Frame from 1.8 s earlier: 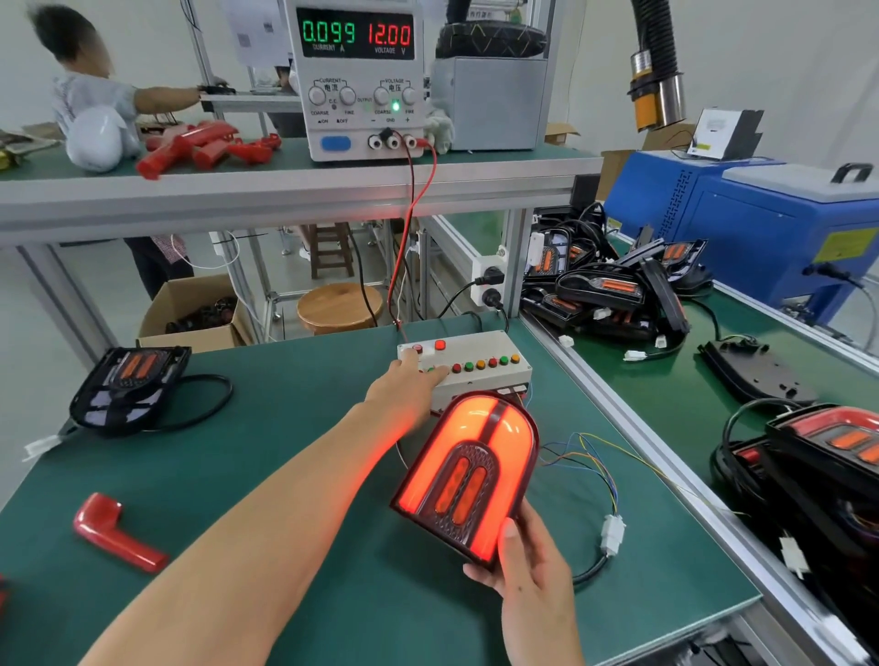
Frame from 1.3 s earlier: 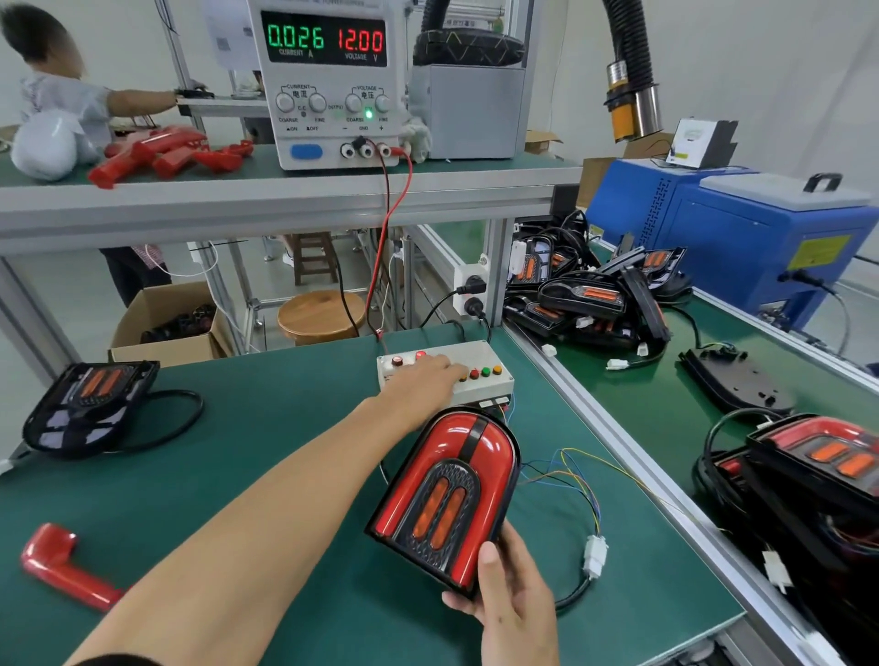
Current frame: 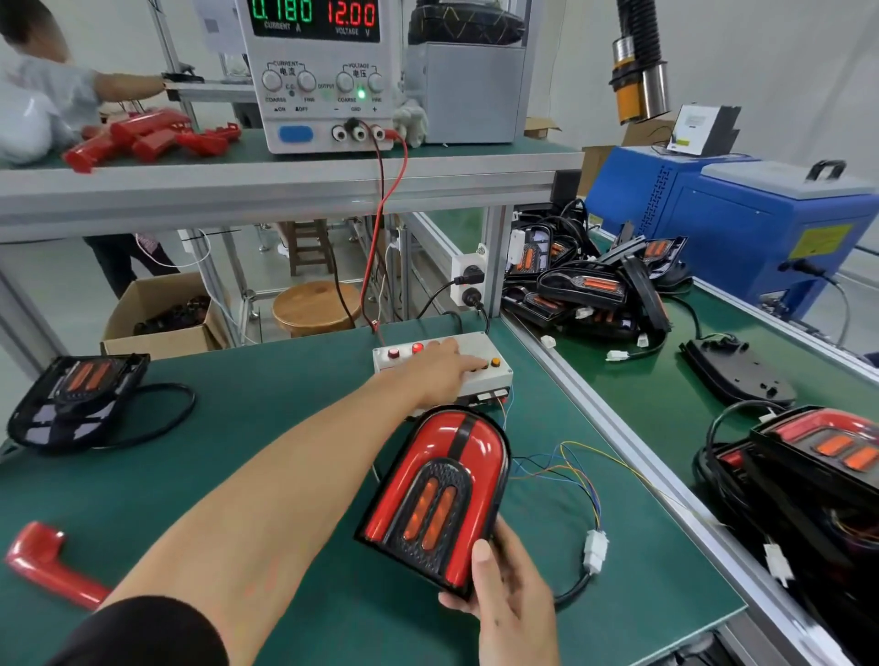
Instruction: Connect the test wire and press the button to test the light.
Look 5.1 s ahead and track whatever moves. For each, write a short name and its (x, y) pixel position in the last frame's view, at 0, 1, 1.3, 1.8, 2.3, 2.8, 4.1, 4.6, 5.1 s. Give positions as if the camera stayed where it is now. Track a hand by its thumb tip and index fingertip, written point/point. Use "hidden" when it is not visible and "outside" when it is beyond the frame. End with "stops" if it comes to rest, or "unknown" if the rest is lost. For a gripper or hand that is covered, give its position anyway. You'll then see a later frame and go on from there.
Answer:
red and black tail light with cable: (437, 499) (390, 581) (390, 581) (390, 581) (390, 581) (390, 581) (238, 579) (256, 553) (274, 526)
test wires with white connector: (596, 542) (596, 542) (597, 523) (595, 505) (567, 507) (569, 525) (558, 525) stops
left hand: (457, 376)/(484, 359) (548, 504)/(548, 533) (566, 504)/(570, 534) (586, 489)/(615, 519) (558, 486)/(581, 519) (543, 484)/(533, 496) (243, 571)/(275, 566) unknown
right hand: (468, 556)/(471, 511) (575, 583)/(590, 573) (581, 525)/(586, 538) (587, 507)/(578, 511) (561, 508)/(568, 554) (546, 550)/(557, 581) outside/(380, 655) unknown

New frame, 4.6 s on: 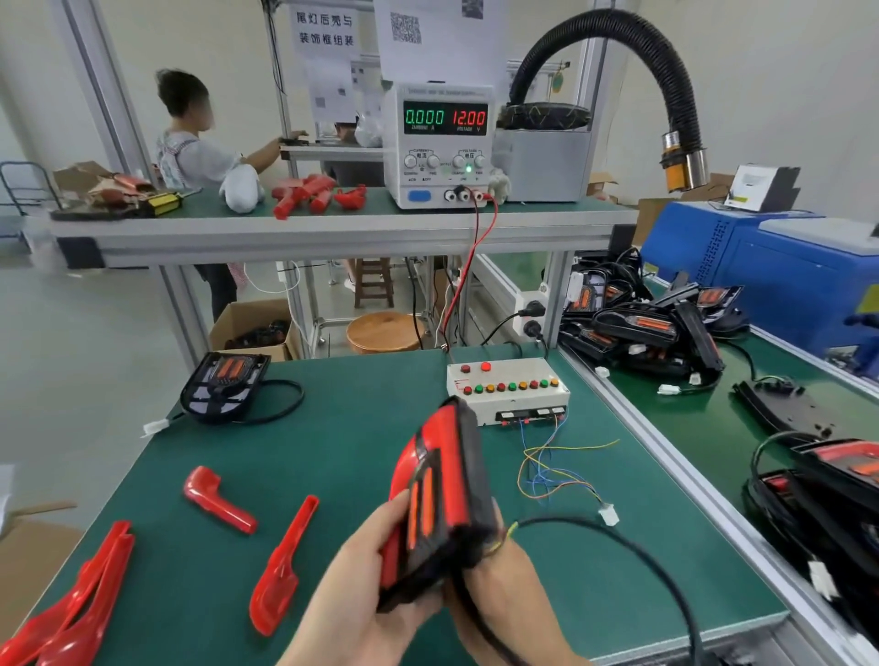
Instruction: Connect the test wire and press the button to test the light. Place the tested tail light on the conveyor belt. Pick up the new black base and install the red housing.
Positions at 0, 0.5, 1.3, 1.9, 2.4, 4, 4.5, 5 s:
red and black tail light with cable: (391, 477) (405, 459) (478, 526) (527, 560) (681, 520) (677, 494) stops

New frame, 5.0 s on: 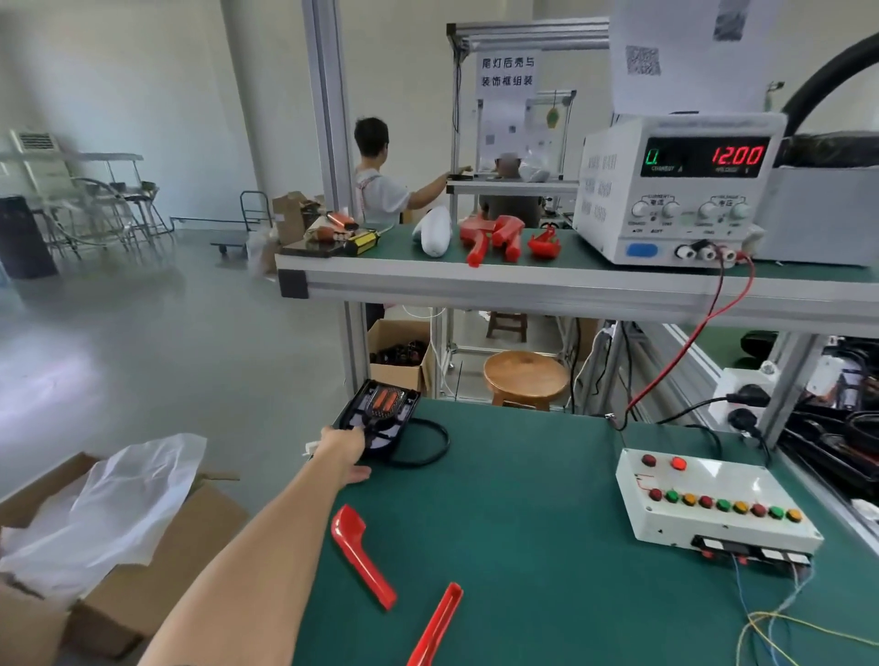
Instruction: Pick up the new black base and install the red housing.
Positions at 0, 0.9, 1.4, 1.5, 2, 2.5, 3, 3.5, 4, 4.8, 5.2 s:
black tail light base with cable: hidden hidden hidden hidden (582, 492) outside outside outside outside outside outside
curved red housing piece: (435, 628) (435, 628) (435, 628) (435, 628) (435, 628) (435, 628) (435, 628) (420, 657) (467, 578) outside outside

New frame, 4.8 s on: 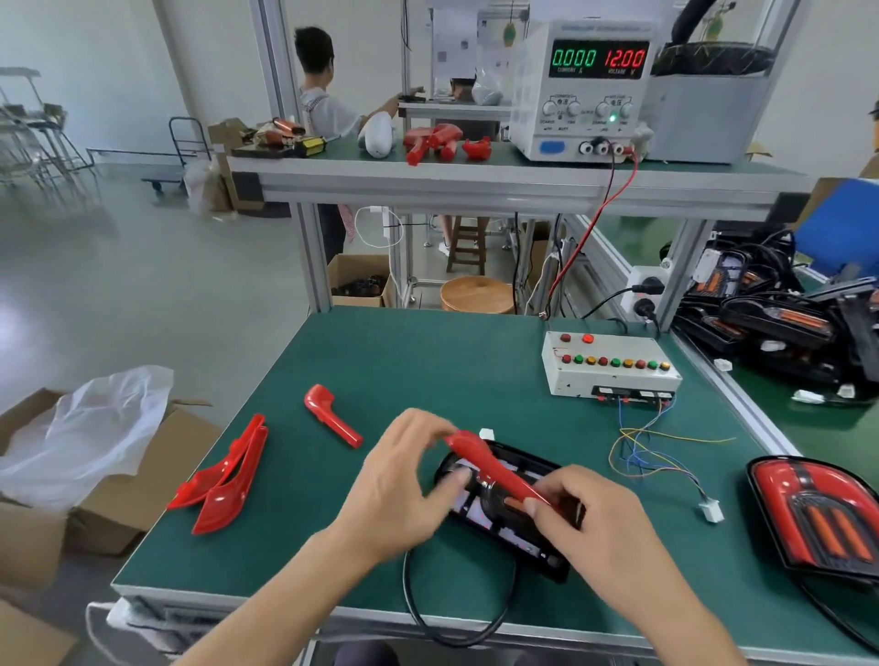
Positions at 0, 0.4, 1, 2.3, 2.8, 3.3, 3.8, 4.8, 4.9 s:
black tail light base with cable: (508, 511) (515, 497) (524, 493) (533, 496) (529, 495) (520, 494) (504, 460) stops
curved red housing piece: (497, 471) (495, 512) (505, 505) (506, 511) (497, 510) (492, 513) (470, 483) (477, 488) (475, 490)
left hand: (465, 467)/(457, 442) (431, 467)/(417, 501) (445, 454)/(450, 478) (496, 496)/(479, 455) (522, 508)/(479, 457) (520, 512)/(474, 463) (510, 481)/(458, 441) (456, 438)/(467, 443) (455, 435)/(463, 434)
right hand: (529, 510)/(535, 513) (528, 557)/(532, 545) (539, 552)/(544, 544) (539, 571)/(552, 564) (537, 567)/(548, 560) (562, 555)/(589, 543) (548, 500)/(532, 487) (549, 511)/(538, 492) (545, 510)/(539, 489)

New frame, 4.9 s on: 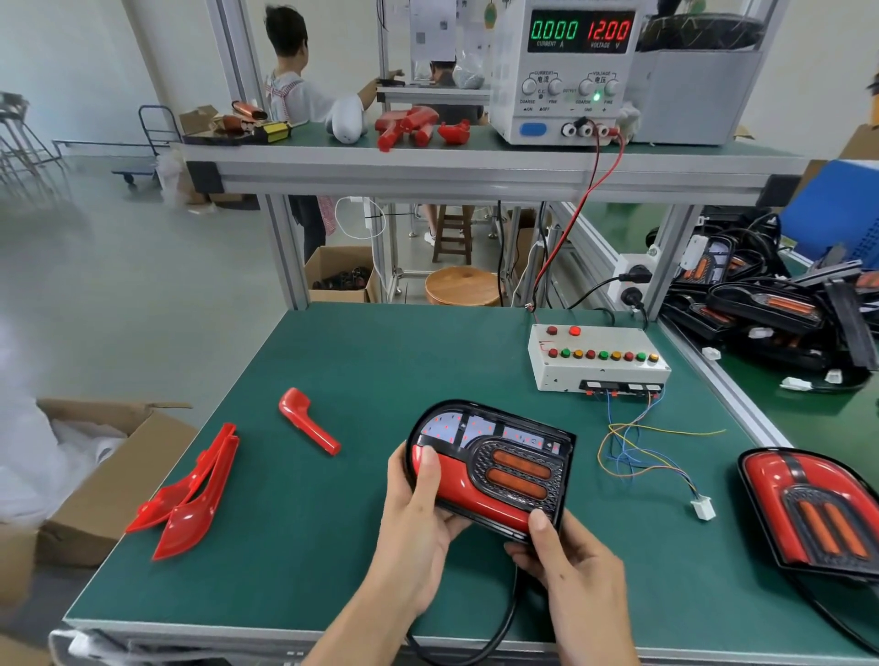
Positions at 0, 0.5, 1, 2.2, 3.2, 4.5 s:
black tail light base with cable: (492, 468) (496, 467) (493, 470) (482, 473) (488, 485) (478, 490)
curved red housing piece: (463, 489) (465, 487) (462, 490) (457, 496) (462, 506) (452, 513)
curved red housing piece: (198, 504) (198, 504) (198, 504) (198, 504) (198, 504) (302, 418)
left hand: (435, 444)/(445, 440) (424, 438)/(447, 436) (429, 439)/(440, 439) (413, 451)/(435, 448) (401, 436)/(405, 463) (299, 412)/(302, 431)
right hand: (532, 520)/(526, 496) (533, 523)/(526, 497) (529, 524)/(520, 504) (537, 521)/(512, 506) (529, 535)/(514, 540) (520, 527)/(514, 526)

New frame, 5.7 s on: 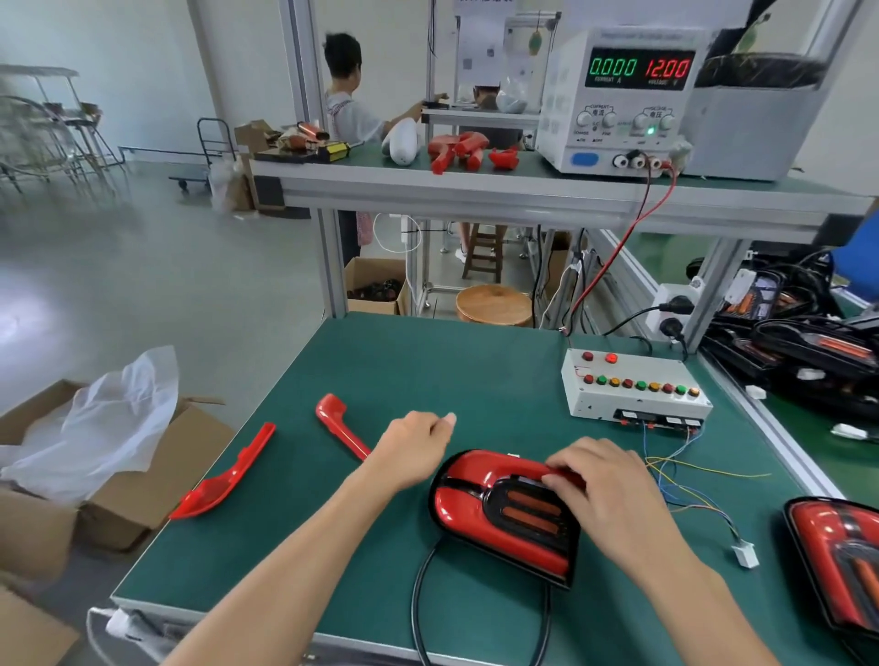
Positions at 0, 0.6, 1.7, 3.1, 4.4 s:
left hand: (451, 412)/(439, 449) (455, 442)/(461, 475) (494, 470)/(483, 438) (486, 476)/(483, 444) (472, 466)/(478, 456)
right hand: (544, 477)/(548, 474) (550, 481)/(552, 482) (556, 489)/(556, 486) (577, 472)/(559, 464) (572, 477)/(556, 470)

